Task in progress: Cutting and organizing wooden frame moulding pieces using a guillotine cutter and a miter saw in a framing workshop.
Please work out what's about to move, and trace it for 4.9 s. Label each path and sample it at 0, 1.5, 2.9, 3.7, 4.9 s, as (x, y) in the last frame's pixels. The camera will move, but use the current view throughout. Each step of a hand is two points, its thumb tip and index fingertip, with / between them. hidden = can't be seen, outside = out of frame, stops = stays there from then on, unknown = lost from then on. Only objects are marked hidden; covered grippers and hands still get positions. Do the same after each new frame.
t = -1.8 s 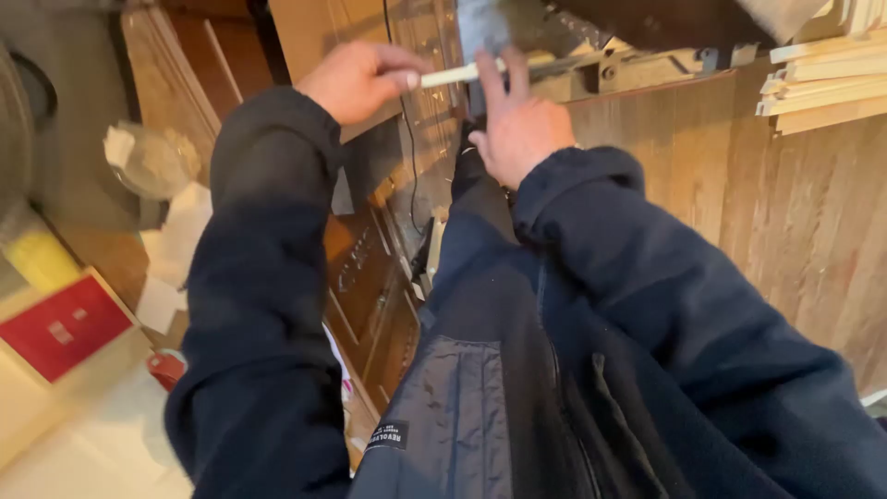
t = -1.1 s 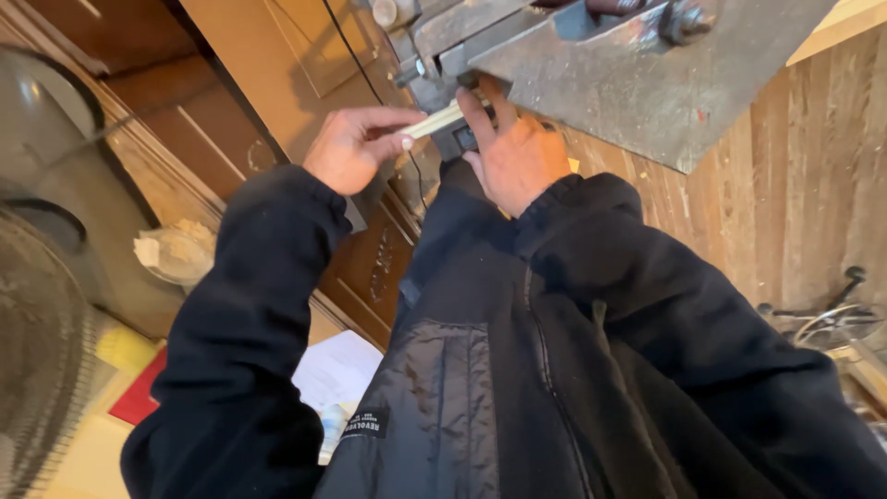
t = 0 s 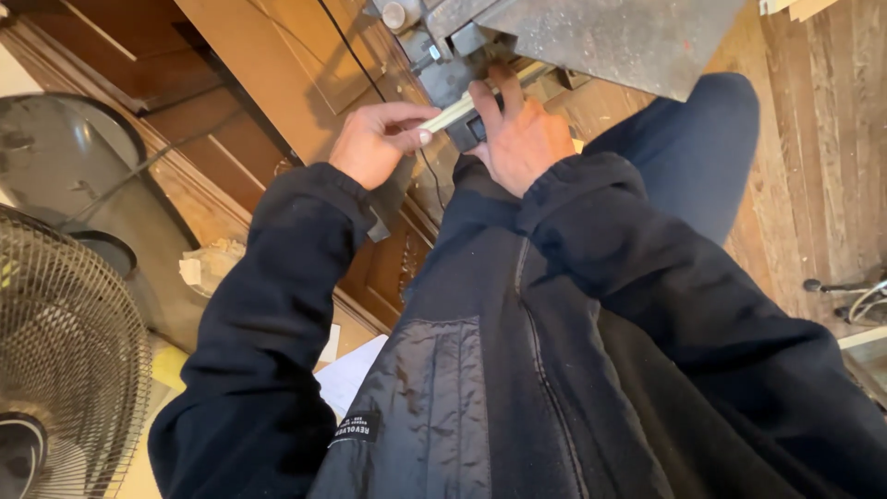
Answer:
pale wooden moulding strip: (474, 107) (475, 101) (479, 84) (492, 191) (775, 202)
pale wooden moulding strip: (471, 101) (472, 94) (477, 78) (488, 183) (795, 211)
short pale wooden sticks: hidden (590, 139) (595, 127) (622, 165) (791, 243)
left hand: (426, 135)/(434, 111) (421, 131)/(430, 114) (421, 125)/(433, 105) (451, 233)/(468, 210) (727, 253)/(737, 231)
right hand: (473, 153)/(480, 82) (476, 145)/(493, 73) (481, 131)/(494, 57) (643, 175)/(629, 158) (761, 243)/(747, 228)

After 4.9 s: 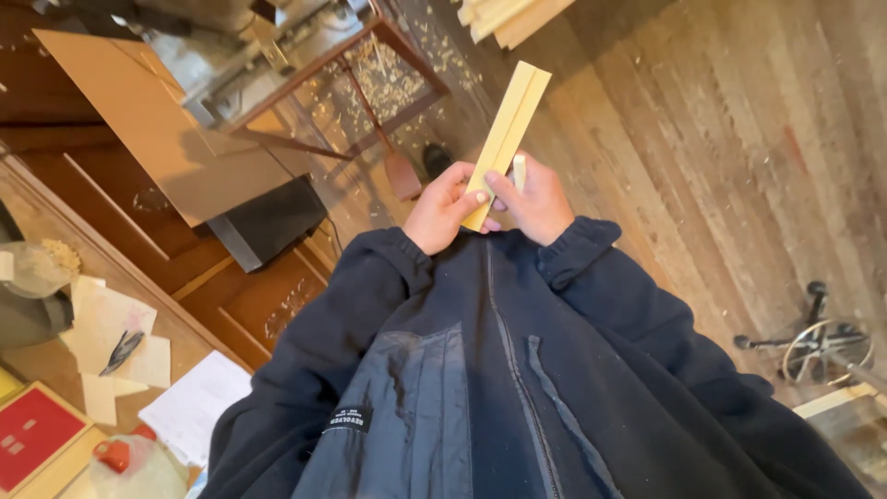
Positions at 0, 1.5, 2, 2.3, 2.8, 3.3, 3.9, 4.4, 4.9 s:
pale wooden moulding strip: (499, 141) outside outside outside outside (606, 51) (578, 103) (589, 106) (586, 108)
pale wooden moulding strip: (516, 147) outside hidden hidden hidden hidden hidden hidden hidden
pale wooden moulding strip: hidden hidden hidden outside outside (620, 37) (582, 80) (589, 86) (586, 89)
short pale wooden sticks: (520, 173) outside outside outside outside outside (605, 60) (608, 66) (607, 77)
left hand: (483, 194)/(491, 178) outside outside outside outside (593, 73)/(584, 74) (543, 89)/(505, 80) (550, 99)/(518, 96) (548, 101)/(519, 102)
right hand: (494, 173)/(488, 168) outside outside outside outside (632, 46)/(653, 18) (601, 101)/(615, 77) (603, 99)/(613, 89) (619, 134)/(627, 81)

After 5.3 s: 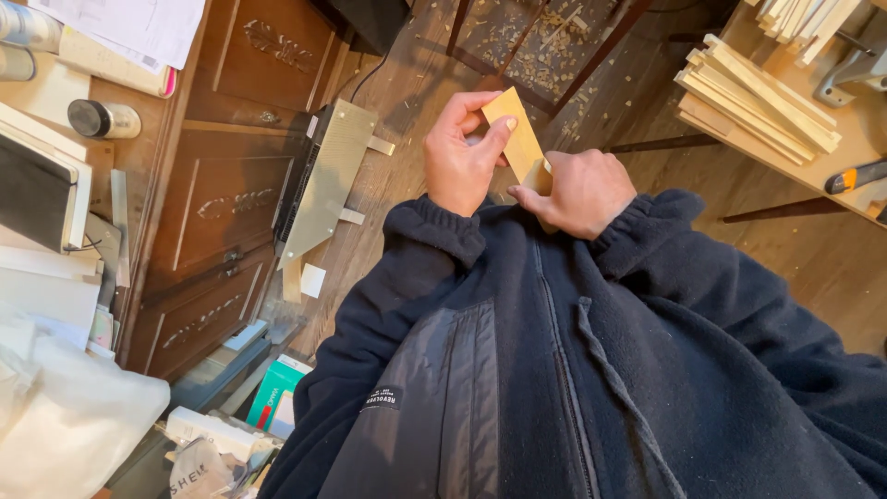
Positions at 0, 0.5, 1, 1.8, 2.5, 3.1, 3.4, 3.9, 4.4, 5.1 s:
pale wooden moulding strip: (518, 157) (483, 153) (420, 169) (508, 16) (507, 2) outside outside outside outside outside
pale wooden moulding strip: (534, 150) (487, 139) (417, 161) (520, 4) outside outside outside outside outside outside
short pale wooden sticks: (549, 165) (608, 131) (515, 102) (607, 60) (567, 26) (556, 38) (510, 3) (503, 9) (501, 8) outside
left hand: (509, 118)/(498, 94) (438, 83)/(464, 90) (437, 139)/(442, 140) (484, 22)/outside (492, 7)/outside outside outside outside outside outside
right hand: (513, 192)/(555, 184) (510, 166)/(539, 158) (462, 155)/(473, 145) (611, 64)/(620, 59) (564, 32)/(573, 25) outside outside outside outside outside

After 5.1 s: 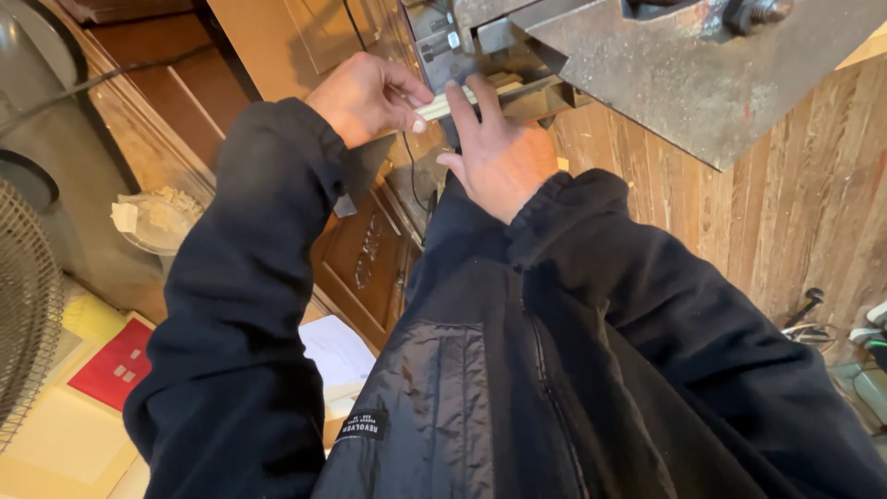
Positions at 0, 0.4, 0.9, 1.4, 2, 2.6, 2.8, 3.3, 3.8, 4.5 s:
pale wooden moulding strip: (442, 108) (442, 108) (442, 107) (440, 108) (436, 104) (430, 108) (438, 105) (418, 121) (431, 129) (445, 129)
pale wooden moulding strip: (439, 101) (439, 101) (440, 100) (439, 101) (433, 97) (427, 104) (435, 101) (416, 118) (428, 122) (443, 123)
short pale wooden sticks: (561, 164) (563, 165) (563, 168) (562, 169) (559, 162) hidden hidden hidden (541, 183) (557, 177)
left hand: (420, 126)/(428, 101) (421, 128)/(432, 102) (422, 126)/(433, 100) (420, 127)/(427, 105) (400, 122)/(404, 88) (368, 136)/(346, 120) (379, 126)/(366, 114) (335, 122)/(335, 105) (393, 151)/(409, 128) (415, 141)/(432, 121)
right hand: (442, 163)/(457, 86) (443, 163)/(459, 86) (448, 163)/(459, 85) (451, 166)/(456, 86) (458, 157)/(448, 76) (466, 155)/(450, 83) (475, 155)/(453, 88) (453, 163)/(441, 95) (447, 176)/(442, 107) (456, 170)/(466, 110)

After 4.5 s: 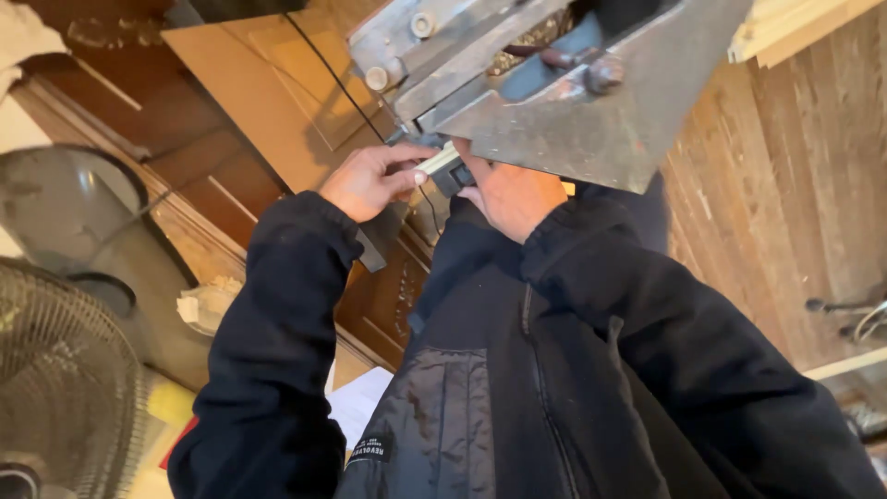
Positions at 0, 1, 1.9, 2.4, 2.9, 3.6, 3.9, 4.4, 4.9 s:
pale wooden moulding strip: (446, 158) (459, 151) (461, 147) (463, 145) (463, 152) (474, 139) (471, 140) (429, 197) (537, 214)
pale wooden moulding strip: (443, 152) (444, 156) (439, 154) (443, 152) (450, 155) (456, 145) (449, 148) (420, 218) (604, 284)
short pale wooden sticks: (567, 187) (573, 185) (575, 180) (578, 180) (581, 188) (582, 175) (583, 175) (610, 165) (611, 231)
left hand: (419, 174)/(434, 152) (411, 180)/(424, 159) (409, 174)/(422, 154) (410, 175)/(423, 153) (413, 172)/(426, 153) (426, 163)/(433, 145) (424, 169)/(435, 152) (372, 225)/(394, 207) (498, 262)/(526, 249)
right hand: (464, 196)/(462, 136) (461, 194)/(476, 128) (462, 193)/(477, 125) (462, 192)/(477, 123) (466, 196)/(481, 131) (472, 184)/(486, 117) (471, 183)/(485, 122) (523, 201)/(492, 147) (606, 234)/(598, 231)

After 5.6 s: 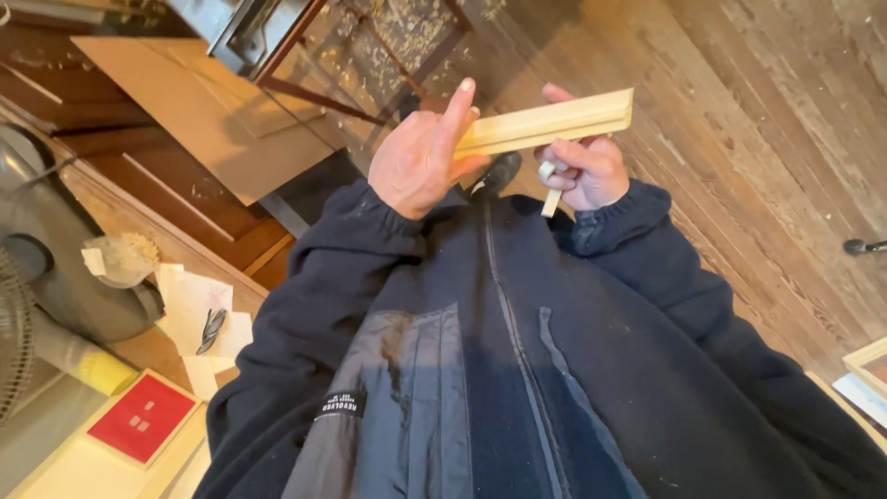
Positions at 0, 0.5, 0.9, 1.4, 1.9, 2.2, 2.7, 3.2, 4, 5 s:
pale wooden moulding strip: (534, 133) (515, 88) outside outside outside outside outside outside outside outside
pale wooden moulding strip: (534, 116) (524, 78) outside outside outside stops
short pale wooden sticks: (550, 187) (560, 116) (644, 5) outside outside outside outside outside outside outside
left hand: (483, 161)/(468, 85) (519, 147)/(529, 131) (545, 44)/(550, 31) outside outside outside outside outside outside outside
right hand: (560, 145)/(551, 94) (523, 120)/(524, 116) outside/(601, 10) outside outside outside outside outside outside outside

